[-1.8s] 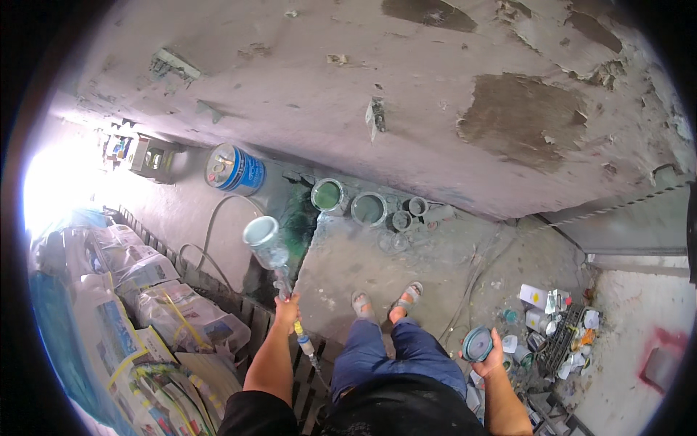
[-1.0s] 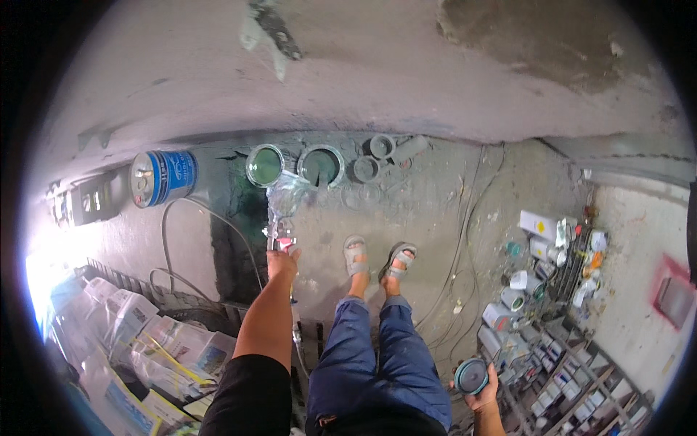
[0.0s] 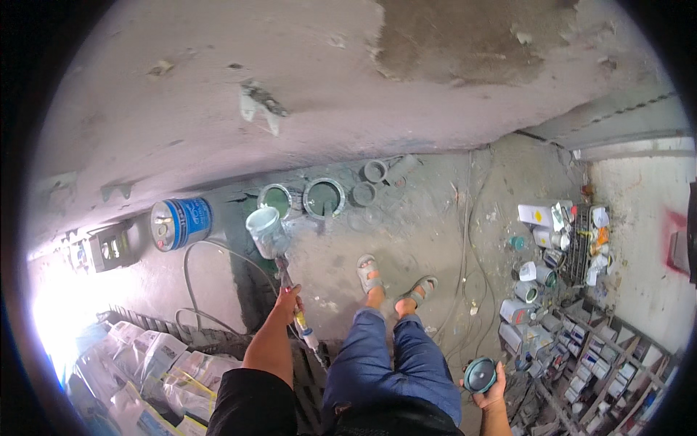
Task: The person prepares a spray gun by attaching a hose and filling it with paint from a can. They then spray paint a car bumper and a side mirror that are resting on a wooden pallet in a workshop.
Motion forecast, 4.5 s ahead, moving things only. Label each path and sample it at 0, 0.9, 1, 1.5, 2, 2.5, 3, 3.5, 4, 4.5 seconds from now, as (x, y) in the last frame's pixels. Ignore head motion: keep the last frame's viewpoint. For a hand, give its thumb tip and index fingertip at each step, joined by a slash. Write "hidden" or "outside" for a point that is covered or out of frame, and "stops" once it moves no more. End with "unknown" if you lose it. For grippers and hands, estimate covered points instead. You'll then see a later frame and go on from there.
spray gun with paint cup: (274, 247) (227, 284) (237, 278) (457, 305) (562, 407) (577, 395) (588, 388) (581, 413) (575, 404) (569, 389)
round teal cup lid: (480, 375) (492, 369) (496, 378) outside outside (544, 423) (548, 417) (542, 428) (540, 422) (532, 410)
left hand: (296, 284)/(293, 289) (271, 312)/(272, 317) (282, 311)/(282, 315) (437, 353)/(434, 346) (525, 430)/(518, 431) (552, 418)/(552, 414) (557, 410)/(557, 408) (550, 427)/(549, 425) (546, 419)/(546, 418) (535, 413)/(537, 405)
right hand: (502, 361)/(480, 361) (521, 358)/(497, 354) (525, 371)/(505, 361) outside/(540, 425) outside (552, 423)/(553, 414) outside/(516, 432) outside outside outside

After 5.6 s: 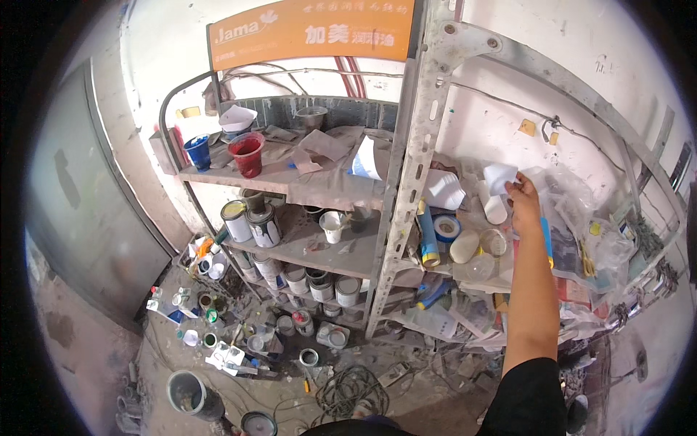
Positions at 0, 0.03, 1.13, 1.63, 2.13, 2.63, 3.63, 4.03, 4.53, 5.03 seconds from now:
spray gun with paint cup: (200, 400) (202, 399) (191, 419) (184, 434) outside outside (199, 430) outside outside outside
round teal cup lid: (259, 424) (260, 423) outside outside outside outside hidden hidden outside outside
white paper cone strainer: (500, 178) (505, 173) (274, 431) outside outside outside outside outside outside outside
left hand: (239, 426)/(236, 421) (240, 426)/(237, 421) outside outside outside outside outside outside outside outside
right hand: (506, 184)/(514, 173) (511, 183)/(519, 172) (306, 407)/(287, 382) outside outside outside/(250, 423) outside outside (211, 363)/(213, 350) (279, 367)/(286, 363)

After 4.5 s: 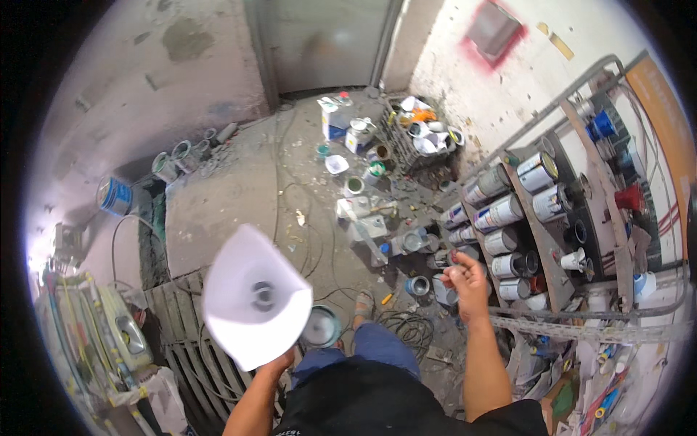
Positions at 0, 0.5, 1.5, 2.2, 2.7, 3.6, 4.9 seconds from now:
spray gun with paint cup: (269, 318) (236, 284) (232, 272) (232, 275) (238, 277) (231, 295) (312, 314)
round teal cup lid: (319, 326) (305, 303) (300, 305) (300, 307) (302, 307) (300, 317) (337, 320)
white paper cone strainer: (257, 296) (168, 262) (176, 226) hidden hidden hidden (319, 259)
clear plastic mixing cup: (412, 242) (412, 242) (409, 248) (407, 247) (407, 247) (411, 249) (334, 228)
left hand: (292, 334)/(290, 333) (287, 308)/(284, 307) (282, 306)/(277, 304) (285, 306)/(279, 309) (287, 307)/(280, 308) (280, 320)/(275, 317) (318, 319)/(314, 312)
right hand: (450, 272)/(454, 257) (409, 280)/(413, 281) (406, 258)/(416, 264) (418, 248)/(423, 238) (409, 256)/(419, 259) (411, 256)/(423, 256) (364, 236)/(354, 189)

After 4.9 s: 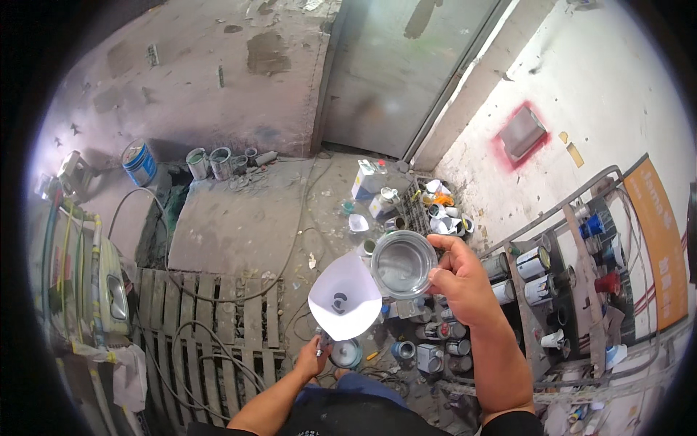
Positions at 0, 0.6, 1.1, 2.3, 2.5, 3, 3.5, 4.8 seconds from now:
spray gun with paint cup: (323, 342) (322, 339) (320, 340) (319, 336) (320, 336) (319, 334) (319, 335) (336, 310)
white paper cone strainer: (344, 296) (344, 296) (341, 295) (340, 289) (341, 288) (340, 287) (340, 286) (361, 279)
clear plastic mixing cup: (403, 265) (371, 264) (366, 263) (356, 252) (356, 251) (345, 251) (346, 253) (343, 262)
right hand: (432, 272)/(429, 241) (408, 271)/(401, 236) (404, 267)/(392, 232) (387, 284)/(367, 255) (383, 285)/(363, 261) (375, 289)/(353, 272) (372, 293)/(354, 270) (380, 290)/(359, 272)

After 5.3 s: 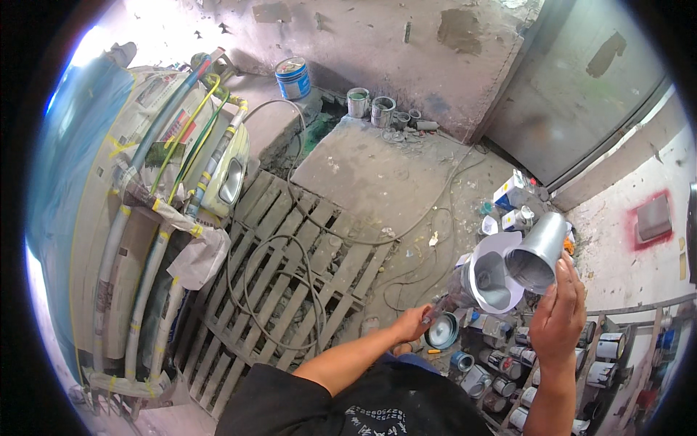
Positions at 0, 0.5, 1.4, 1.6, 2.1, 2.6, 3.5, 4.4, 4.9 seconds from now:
spray gun with paint cup: (457, 292) (432, 309) (452, 325) (451, 328) (456, 286) (444, 260) hidden (444, 314) (474, 304)
round teal cup lid: (441, 330) (439, 332) (461, 344) (466, 346) (461, 321) (449, 309) (447, 328) (457, 326) (462, 325)
white paper cone strainer: (494, 275) (477, 278) (490, 299) (487, 301) (442, 263) (450, 224) (450, 282) (525, 282) (538, 300)
clear plastic mixing cup: (537, 252) (544, 259) (571, 301) (574, 313) (509, 338) (483, 332) (514, 317) (514, 317) hidden
left hand: (433, 321)/(432, 310) (430, 322)/(427, 315) (455, 332)/(454, 327) (460, 333)/(458, 329) (455, 310)/(450, 311) (445, 298)/(442, 295) (438, 315)/(433, 314) (447, 315)/(450, 311) (456, 316)/(457, 312)
right hand: (555, 288)/(560, 263) (567, 287)/(580, 259) (589, 315)/(593, 305) (589, 326)/(591, 319) (515, 345)/(518, 346) (489, 338)/(492, 340) (524, 317)/(532, 310) (523, 312)/(533, 302) (544, 322)/(551, 316)

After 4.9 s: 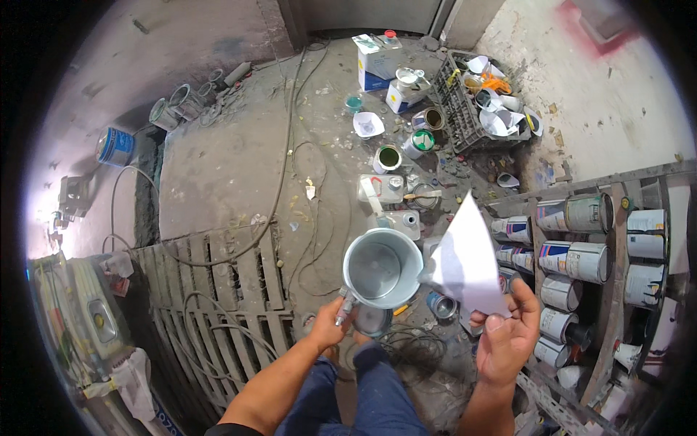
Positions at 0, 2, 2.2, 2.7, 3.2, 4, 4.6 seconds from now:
spray gun with paint cup: (376, 275) (232, 303) (198, 332) (138, 424) outside outside (114, 428)
round teal cup lid: (372, 319) (230, 371) hidden hidden hidden hidden hidden
left hand: (354, 313)/(353, 305) (252, 370)/(251, 363) (228, 392)/(228, 388) (214, 418)/(215, 413) (207, 429)/(205, 423) (200, 422)/(210, 422) (195, 419)/(190, 411)
right hand: (496, 316)/(515, 280) (234, 413)/(220, 302) unknown

